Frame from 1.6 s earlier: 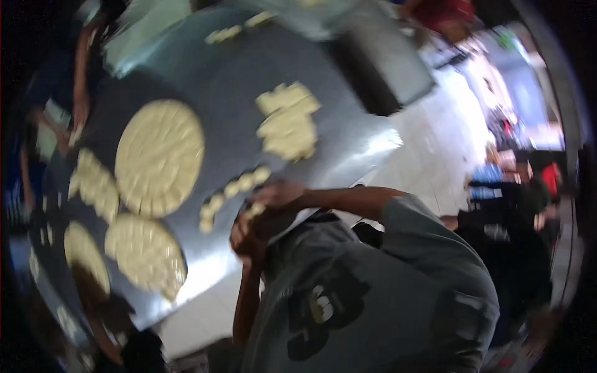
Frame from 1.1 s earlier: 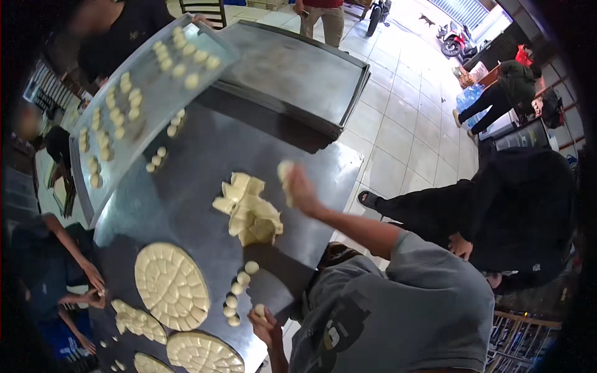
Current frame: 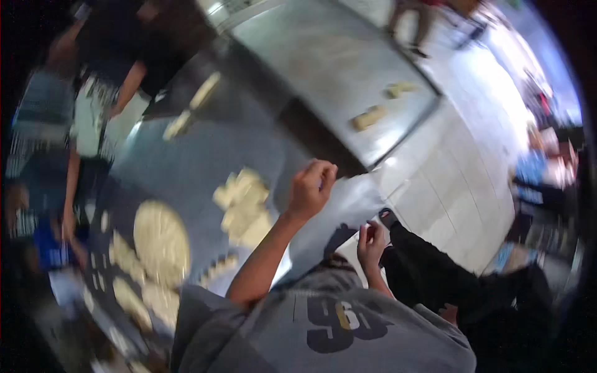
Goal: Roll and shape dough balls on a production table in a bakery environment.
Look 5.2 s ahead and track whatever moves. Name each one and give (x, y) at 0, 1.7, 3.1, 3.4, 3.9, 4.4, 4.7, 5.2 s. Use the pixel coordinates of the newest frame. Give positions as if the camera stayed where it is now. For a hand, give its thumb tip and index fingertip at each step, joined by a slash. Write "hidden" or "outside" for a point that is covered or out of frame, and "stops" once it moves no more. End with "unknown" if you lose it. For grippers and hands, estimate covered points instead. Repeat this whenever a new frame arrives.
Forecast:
row of dough balls: (225, 263) (393, 67) (362, 75) stops
row of dough balls: (207, 276) (258, 236) (325, 103) stops
left hand: (335, 173)/(330, 167) (256, 237)/(257, 227) (164, 332)/(146, 334) (165, 343)/(150, 344) (177, 345)/(163, 341) (187, 339)/(174, 332) (183, 330)/(170, 323) (238, 226)/(230, 217)
right hand: (364, 227)/(366, 225) (394, 66)/(398, 69) (314, 182)/(313, 175) (300, 198)/(298, 190) (299, 221)/(298, 213) (307, 224)/(308, 216) (303, 224)/(304, 217) (306, 232)/(307, 225)

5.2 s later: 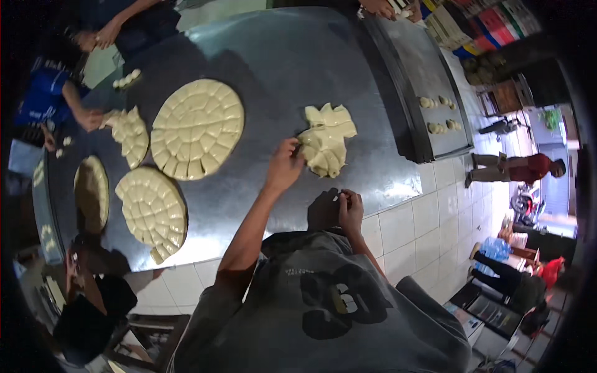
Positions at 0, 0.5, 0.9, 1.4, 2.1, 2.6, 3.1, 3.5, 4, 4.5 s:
small scored dough slab: (326, 140) (325, 146) (330, 144) (355, 130) (372, 130) stops
dough ball: hidden hidden hidden (306, 192) (336, 208) (392, 241) (301, 174) (293, 192) (260, 183) (339, 188)
dough ball: hidden hidden hidden hidden hidden (424, 219) (406, 159) (394, 175) (424, 160) (390, 165)
left hand: (303, 153)/(299, 141) (281, 191)/(277, 183) (263, 221)/(254, 204) (286, 201)/(290, 194) (324, 219)/(318, 210) (320, 260)/(319, 249) (272, 192)/(267, 185) (265, 195)/(261, 192) (251, 188)/(249, 190) (309, 204)/(300, 191)
right hand: (343, 193)/(344, 188) (348, 200)/(351, 194) (352, 223)/(354, 221) (335, 163)/(336, 150) (314, 193)/(310, 184) (363, 232)/(364, 241) (375, 173)/(383, 164) (371, 173)/(376, 169) (399, 161)/(404, 160) (353, 184)/(359, 171)

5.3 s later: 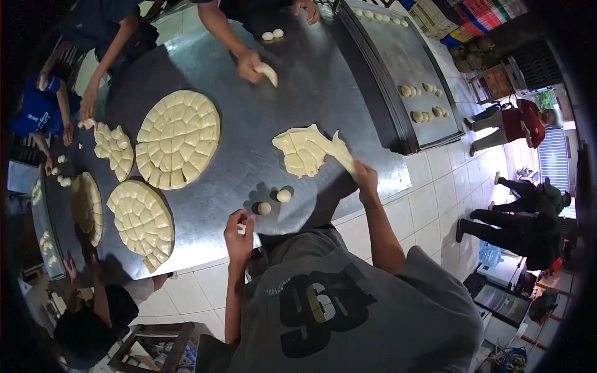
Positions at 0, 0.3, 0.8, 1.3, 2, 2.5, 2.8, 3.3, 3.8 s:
torn lump of dough: hidden (345, 165) (323, 209) (237, 129) (265, 124) (265, 124) (265, 124) (265, 124) hidden
dough ball: hidden hidden hidden hidden hidden (240, 225) (225, 192) (217, 192) (208, 193)
dough ball: hidden hidden hidden (326, 234) (346, 196) (357, 174) (353, 151) (367, 172) (368, 147)
left hand: (254, 221)/(248, 211) (317, 184)/(312, 167) (323, 181)/(330, 181) (251, 143)/(246, 132) (317, 224)/(303, 224) (267, 216)/(262, 208) (242, 183)/(234, 180) (233, 177)/(225, 179) (220, 180)/(216, 180)
right hand: (351, 162)/(347, 170) (361, 170)/(354, 171) (337, 191)/(335, 186) (332, 218)/(331, 225) (293, 210)/(299, 213) (351, 167)/(352, 163) (359, 145)/(362, 141) (361, 163)/(363, 161) (363, 137)/(368, 137)

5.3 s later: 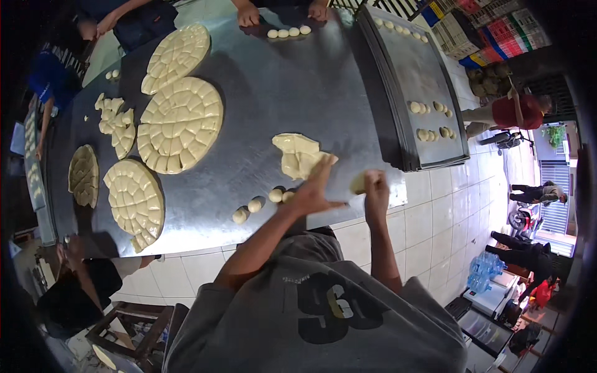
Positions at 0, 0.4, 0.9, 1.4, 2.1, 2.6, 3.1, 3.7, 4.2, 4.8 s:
dough ball: (256, 205) (256, 205) (256, 205) (256, 205) (256, 205) (256, 205) (364, 116) (405, 84) (419, 85) (419, 85)
dough ball: (276, 195) (276, 195) (276, 195) (276, 195) (276, 195) (281, 195) (423, 95) (433, 81) stops
dough ball: (289, 197) (289, 197) (289, 197) (289, 197) (289, 197) (294, 196) (429, 91) (438, 84) stops
small dough piece: (360, 183) (299, 221) (359, 202) (344, 186) (353, 179) (391, 135) (427, 91) (443, 88) stops
left hand: (339, 193)/(331, 158) (314, 241)/(304, 234) (240, 242)/(243, 241) (217, 211)/(211, 207) (215, 201)/(211, 199) (254, 229)/(240, 209) (227, 216)/(221, 212) (389, 96)/(382, 90) (296, 197)/(292, 187) (323, 164)/(320, 142)
right hand: (370, 175)/(366, 178) (297, 216)/(299, 197) (367, 185)/(359, 204) (344, 178)/(348, 171) (348, 176)/(354, 173) (290, 211)/(290, 187) (416, 93)/(410, 95) (389, 186)/(388, 181) (307, 167)/(312, 151) (393, 188)/(381, 188)

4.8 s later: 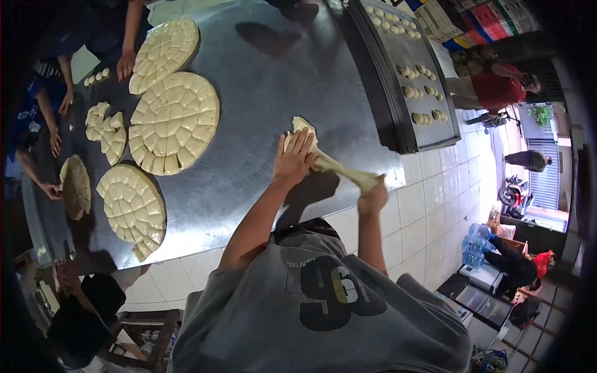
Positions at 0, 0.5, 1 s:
stretched dough piece: (366, 181) (332, 203) hidden
left hand: (315, 155)/(310, 134) (333, 217)/(328, 179) (304, 225)/(301, 215)
right hand: (386, 175)/(374, 176) (332, 205)/(333, 204) (278, 204)/(280, 187)

